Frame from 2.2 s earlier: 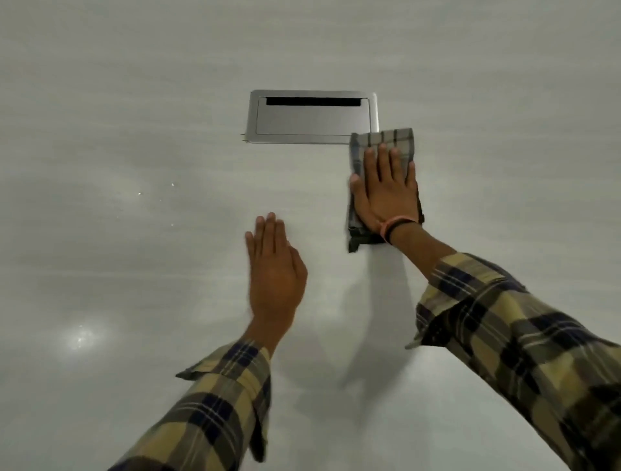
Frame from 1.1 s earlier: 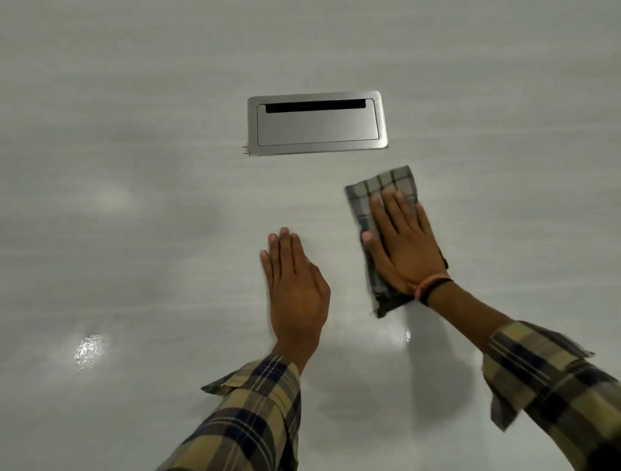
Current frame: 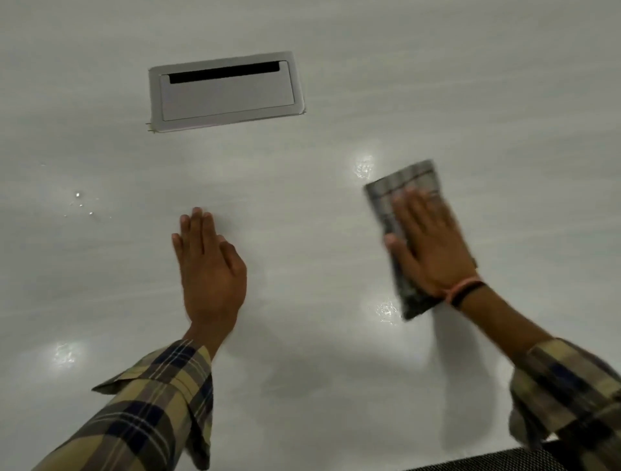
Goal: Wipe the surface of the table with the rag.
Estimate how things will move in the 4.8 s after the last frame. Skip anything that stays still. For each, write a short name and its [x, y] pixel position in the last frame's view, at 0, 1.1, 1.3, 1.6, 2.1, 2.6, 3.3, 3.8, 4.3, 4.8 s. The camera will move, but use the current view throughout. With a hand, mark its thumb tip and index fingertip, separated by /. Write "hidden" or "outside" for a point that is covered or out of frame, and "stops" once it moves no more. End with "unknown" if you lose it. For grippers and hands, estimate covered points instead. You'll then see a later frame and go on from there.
grey checked rag: [418, 238] [426, 173] [433, 277] [568, 174] [424, 237] [244, 262] [310, 207] [217, 243] [141, 275] [60, 200]
left hand: [216, 240]/[200, 216] [340, 217]/[335, 186] [341, 217]/[336, 186] [341, 216]/[336, 185] [266, 210]/[265, 183] [118, 228]/[105, 199] [115, 226]/[105, 197] [113, 226]/[103, 196] [44, 238]/[53, 213] outside
right hand: [392, 234]/[400, 198] [410, 162]/[422, 133] [411, 274]/[412, 236] [552, 152]/[574, 139] [400, 225]/[413, 191] [218, 256]/[228, 218] [281, 197]/[302, 166] [188, 235]/[200, 197] [107, 268]/[126, 227] [15, 189]/[45, 155]

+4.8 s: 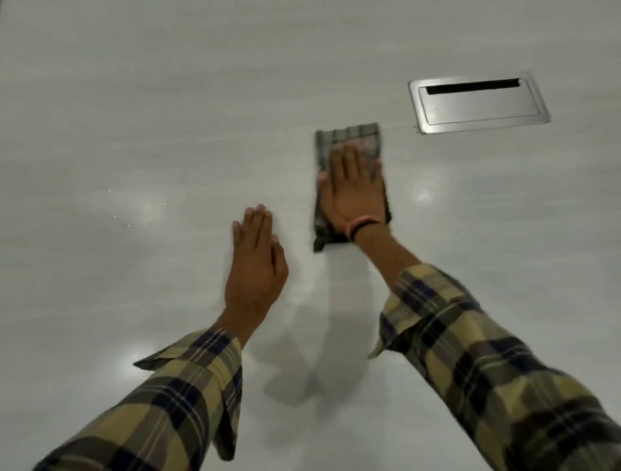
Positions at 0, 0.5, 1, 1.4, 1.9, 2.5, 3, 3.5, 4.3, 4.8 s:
grey checked rag: [350, 185] [425, 177] [455, 234] [378, 336] [356, 295] [289, 336] [182, 249] [239, 204] [173, 282] [127, 243]
left hand: [271, 239]/[262, 212] [267, 238]/[260, 210] [265, 241]/[260, 210] [264, 242]/[260, 212] [266, 243]/[262, 213] [223, 250]/[226, 223] [101, 272]/[106, 240] [100, 271]/[106, 239] [100, 271]/[106, 239] [27, 251]/[34, 226]
right hand: [325, 173]/[339, 147] [400, 161]/[421, 143] [429, 219]/[444, 193] [355, 334]/[351, 293] [336, 293]/[339, 255] [265, 331]/[274, 287] [151, 239]/[175, 207] [204, 188]/[238, 165] [145, 278]/[159, 239] [93, 233]/[116, 200]

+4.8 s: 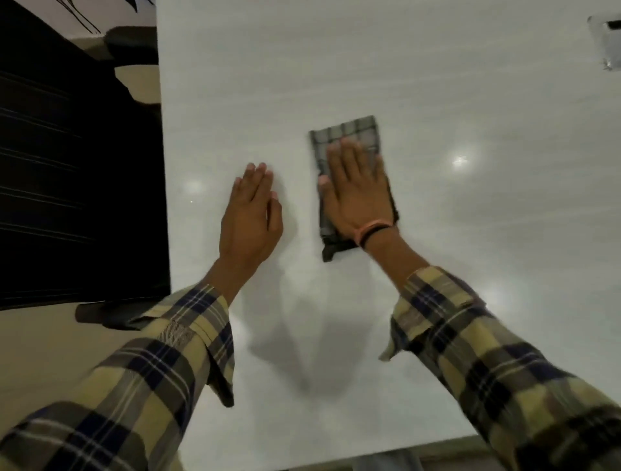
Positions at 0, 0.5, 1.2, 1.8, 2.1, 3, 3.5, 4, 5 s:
grey checked rag: [352, 186] [352, 176] [353, 142] [416, 206] [319, 224] [363, 320] [234, 319] [217, 230] [239, 297]
left hand: [270, 196]/[264, 173] [229, 200]/[229, 172] [227, 202]/[228, 174] [227, 201]/[227, 174] [227, 202]/[227, 176] [229, 198]/[235, 176] [236, 155]/[250, 148] [234, 154]/[258, 139] [230, 154]/[260, 138]
right hand: [326, 176]/[336, 145] [327, 160]/[349, 134] [328, 125]/[348, 102] [406, 175]/[442, 173] [302, 205]/[329, 181] [361, 294]/[401, 294] [228, 290]/[269, 285] [207, 207]/[243, 201] [240, 268]/[282, 281]

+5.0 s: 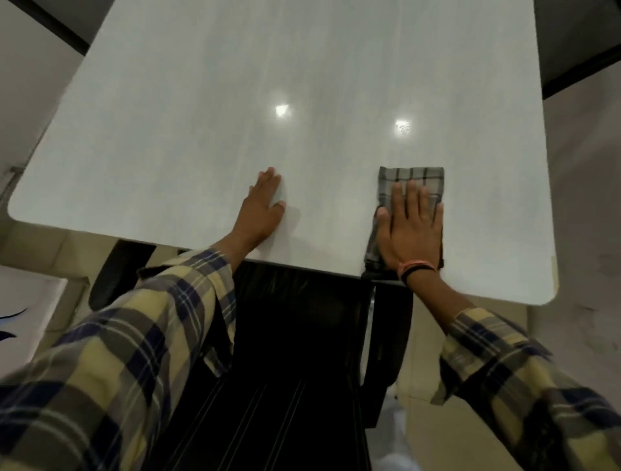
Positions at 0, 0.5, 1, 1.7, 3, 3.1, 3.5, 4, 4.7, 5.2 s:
grey checked rag: [408, 223] [406, 225] [300, 212] [274, 215] [277, 187] [247, 192] [263, 188] [245, 174] [187, 195] [187, 189]
left hand: [279, 201]/[274, 174] [278, 205]/[273, 176] [264, 187]/[278, 175] [193, 199]/[198, 170] [201, 169]/[217, 153] [208, 154]/[226, 141] [234, 118]/[254, 105] stops
right hand: [386, 212]/[402, 187] [382, 212]/[399, 186] [274, 205]/[292, 178] [254, 197]/[280, 177] [268, 159]/[305, 161] [240, 166]/[275, 163] [258, 161]/[294, 165] [251, 151]/[281, 158] [197, 178]/[228, 188] [198, 170]/[228, 181]

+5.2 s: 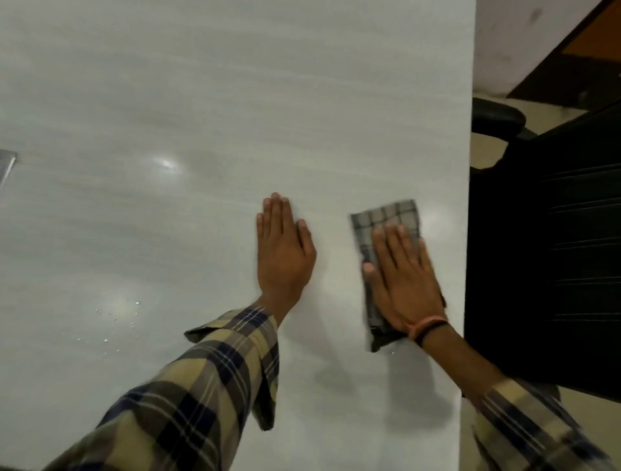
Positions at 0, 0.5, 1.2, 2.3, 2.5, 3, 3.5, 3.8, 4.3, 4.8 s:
grey checked rag: [395, 274] [290, 224] [63, 198] [38, 192] [71, 223] [179, 245] [236, 286] [360, 299] [429, 331] [412, 366]
left hand: [297, 223]/[279, 200] [153, 235]/[150, 212] [8, 253]/outside outside [1, 250]/outside [5, 247]/[1, 226] [78, 262]/[79, 234] [189, 289]/[196, 256] [246, 288]/[243, 256] [246, 287]/[244, 254]
right hand: [371, 264]/[381, 230] [261, 213]/[285, 186] [27, 201]/[36, 167] [1, 193]/[8, 164] [42, 223]/[43, 192] [151, 234]/[181, 209] [211, 275]/[236, 248] [342, 278]/[370, 259] [409, 310]/[434, 285] [391, 346]/[409, 313]

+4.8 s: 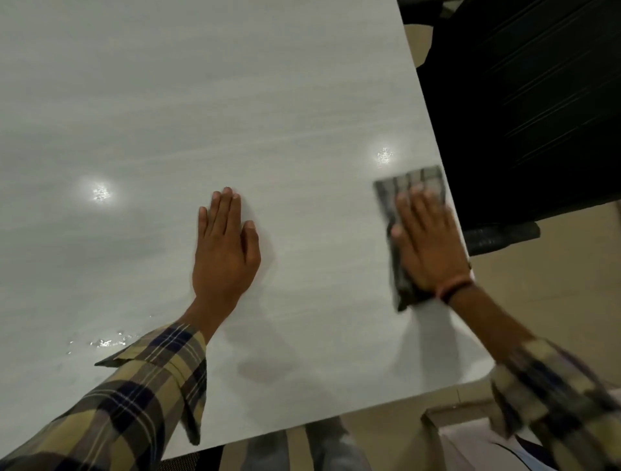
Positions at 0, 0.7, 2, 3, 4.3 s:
grey checked rag: [420, 237] [396, 204] [144, 275] [22, 296] outside
left hand: [245, 224]/[230, 195] [245, 225]/[231, 196] outside outside outside
right hand: [397, 226]/[402, 195] [370, 196]/[383, 163] [104, 273]/[131, 231] outside outside

